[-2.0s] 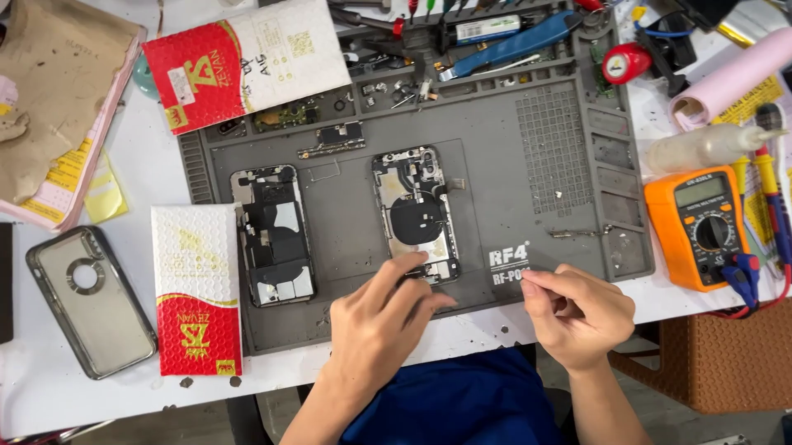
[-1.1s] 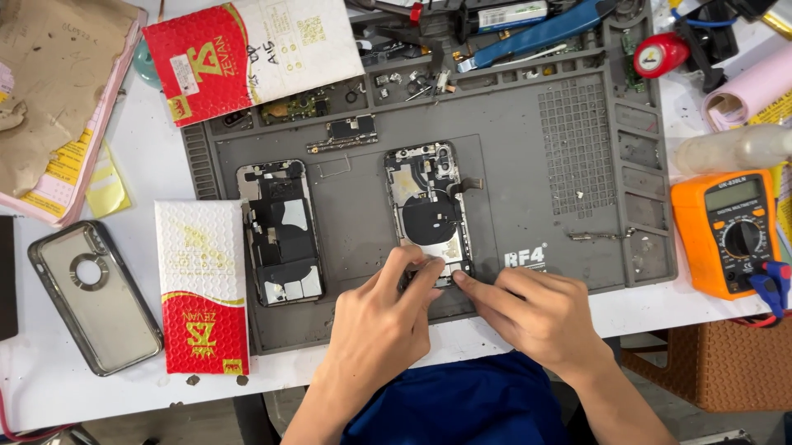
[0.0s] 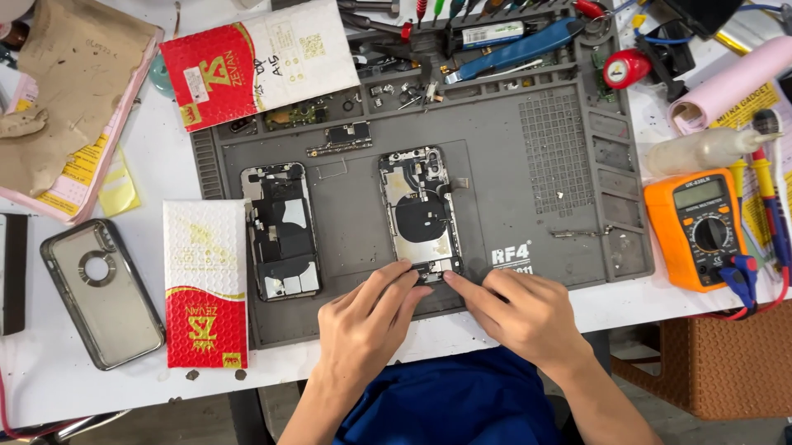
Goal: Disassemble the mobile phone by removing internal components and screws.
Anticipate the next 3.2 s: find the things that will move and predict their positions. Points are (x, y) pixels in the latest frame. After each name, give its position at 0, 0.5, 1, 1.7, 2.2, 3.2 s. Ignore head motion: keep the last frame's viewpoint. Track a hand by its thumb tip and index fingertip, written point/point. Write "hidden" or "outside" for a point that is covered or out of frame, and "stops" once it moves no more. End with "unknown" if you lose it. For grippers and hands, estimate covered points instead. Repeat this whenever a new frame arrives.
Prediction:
left hand: (428, 282)/(412, 280) (427, 281)/(413, 286) (427, 278)/(411, 276) (425, 279)/(416, 277) (425, 277)/(416, 276) (413, 286)/(434, 277)

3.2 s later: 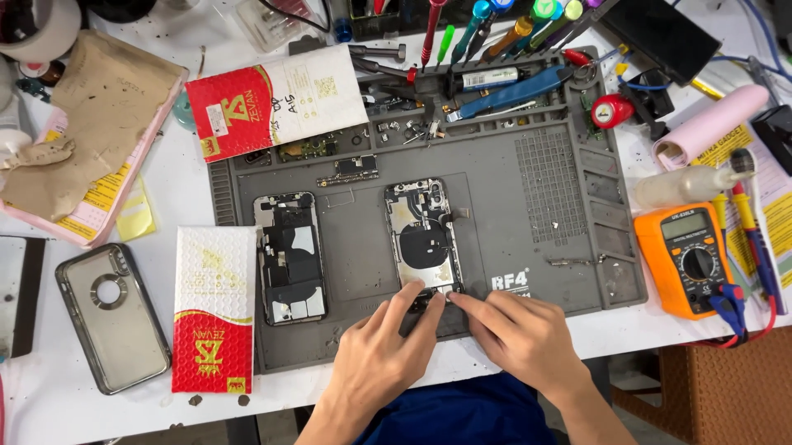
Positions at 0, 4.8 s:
left hand: (416, 309)/(436, 301) outside/(146, 423)
right hand: (476, 304)/(456, 296) (647, 261)/(756, 176)

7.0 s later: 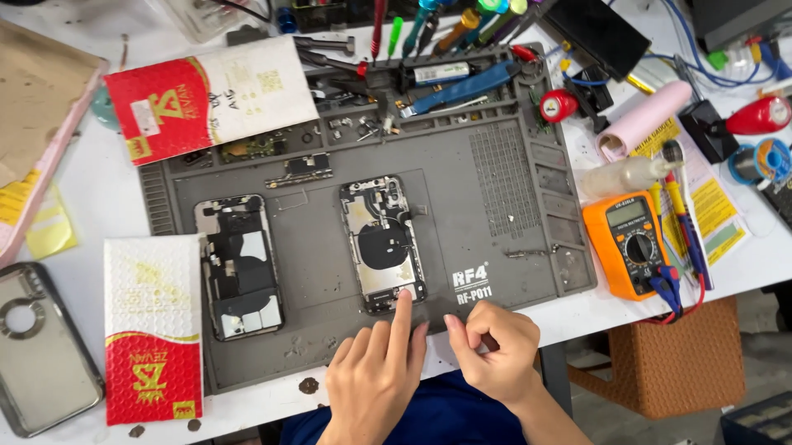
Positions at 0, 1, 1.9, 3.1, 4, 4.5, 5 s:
left hand: (423, 319)/(404, 293) (422, 314)/(411, 296) (384, 314)/(388, 327) (393, 296)/(399, 301) (396, 296)/(412, 310) (352, 317)/(370, 326) (370, 328)/(382, 335)
right hand: (451, 316)/(478, 349) (548, 225)/(548, 223) (507, 247)/(505, 262) (470, 260)/(441, 255) (502, 265)/(468, 272) (504, 182)/(515, 171) (492, 12)/(457, 2)

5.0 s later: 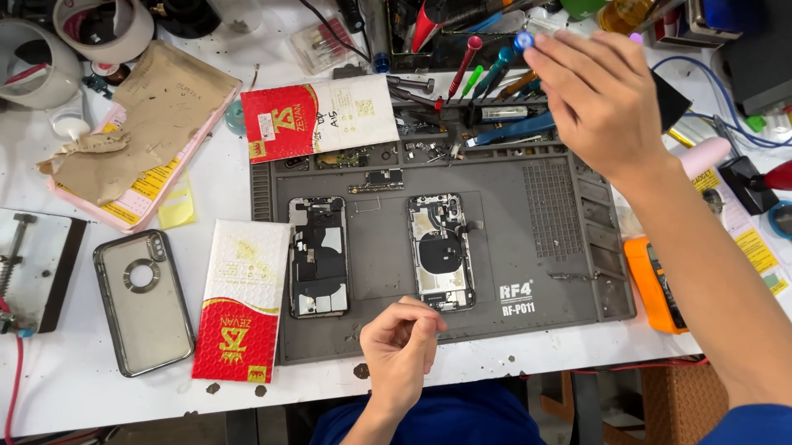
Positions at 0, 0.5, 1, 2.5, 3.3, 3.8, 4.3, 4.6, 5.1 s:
green-capped precision screwdriver: (545, 75) (545, 75) (545, 75) hidden (548, 229) (574, 272) (533, 330) (533, 328) (540, 329)
left hand: (426, 314)/(436, 322) (429, 316)/(437, 322) (453, 325)/(457, 329) (460, 324)/(461, 327) (432, 317)/(437, 320) (423, 317)/(432, 319) (428, 312)/(441, 314) (430, 316)/(439, 316) (437, 319)/(445, 320)
right hand: (555, 66)/(529, 57) (567, 82)/(538, 58) (413, 156)/(399, 109) (537, 49)/(548, 62) (539, 227)/(572, 201) (528, 277)/(589, 267) (513, 337)/(610, 341) (515, 333)/(610, 338) (522, 334)/(613, 338)

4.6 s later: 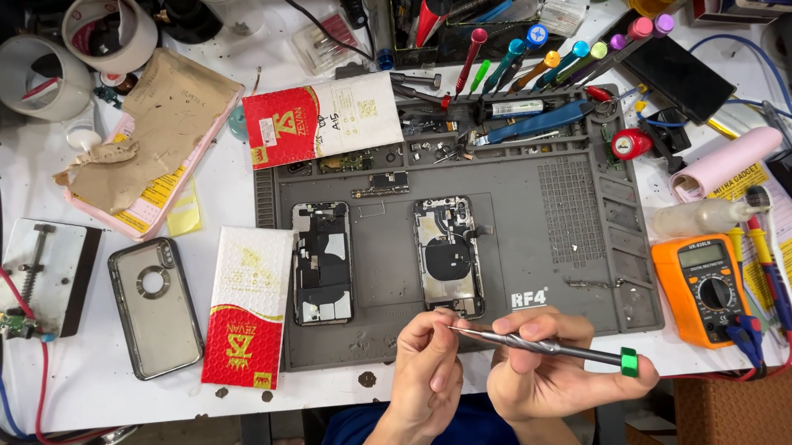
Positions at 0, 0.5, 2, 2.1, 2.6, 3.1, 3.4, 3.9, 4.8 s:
green-capped precision screwdriver: (547, 347) (555, 348) (553, 349) (554, 352) (560, 354) (566, 347) (565, 340) (592, 327) (520, 315)
left hand: (441, 325)/(450, 325) (449, 328)/(456, 329) (450, 339)/(456, 340) (451, 339)/(455, 341) (455, 345)/(461, 344) (464, 348)/(469, 346) (466, 355)/(473, 339) (483, 364)/(479, 360) (455, 320)/(446, 311)
right hand: (528, 351)/(634, 363) (536, 351)/(639, 360) (534, 352)/(643, 355) (533, 357)/(644, 359) (537, 362)/(651, 361) (544, 353)/(652, 343) (553, 340)/(654, 329) (573, 318)/(679, 331) (498, 317)/(562, 315)

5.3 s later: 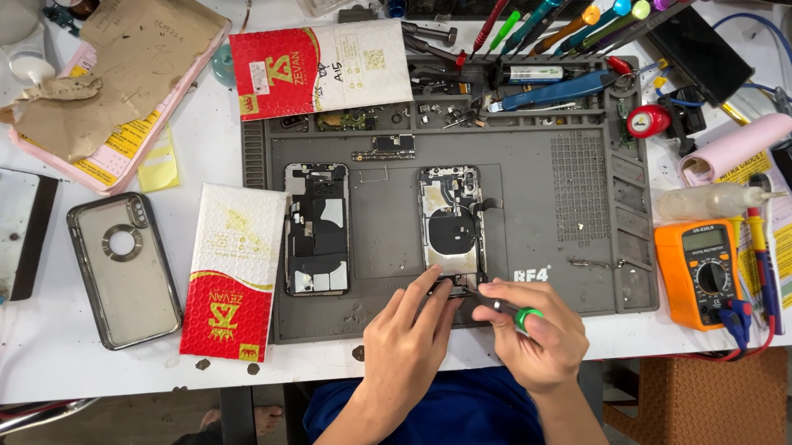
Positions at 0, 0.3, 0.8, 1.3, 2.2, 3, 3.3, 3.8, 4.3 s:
green-capped precision screwdriver: (502, 307) (505, 312) (510, 309) (511, 311) (505, 328) (556, 395) (541, 388) (546, 379) (607, 347)
left hand: (456, 296)/(448, 284) (454, 295)/(447, 285) (457, 295)/(450, 287) (457, 292)/(460, 272) (463, 292)/(462, 277) (477, 277)/(479, 276) (559, 232)/(561, 244) (561, 231)/(570, 243) (584, 241)/(568, 227)
right hand: (484, 305)/(533, 311) (509, 323)/(525, 318) (515, 326)/(540, 326) (519, 339)/(541, 330) (495, 323)/(509, 344) (519, 380)/(565, 395) (502, 366)/(556, 393) (508, 363)/(569, 378) (576, 333)/(690, 366)

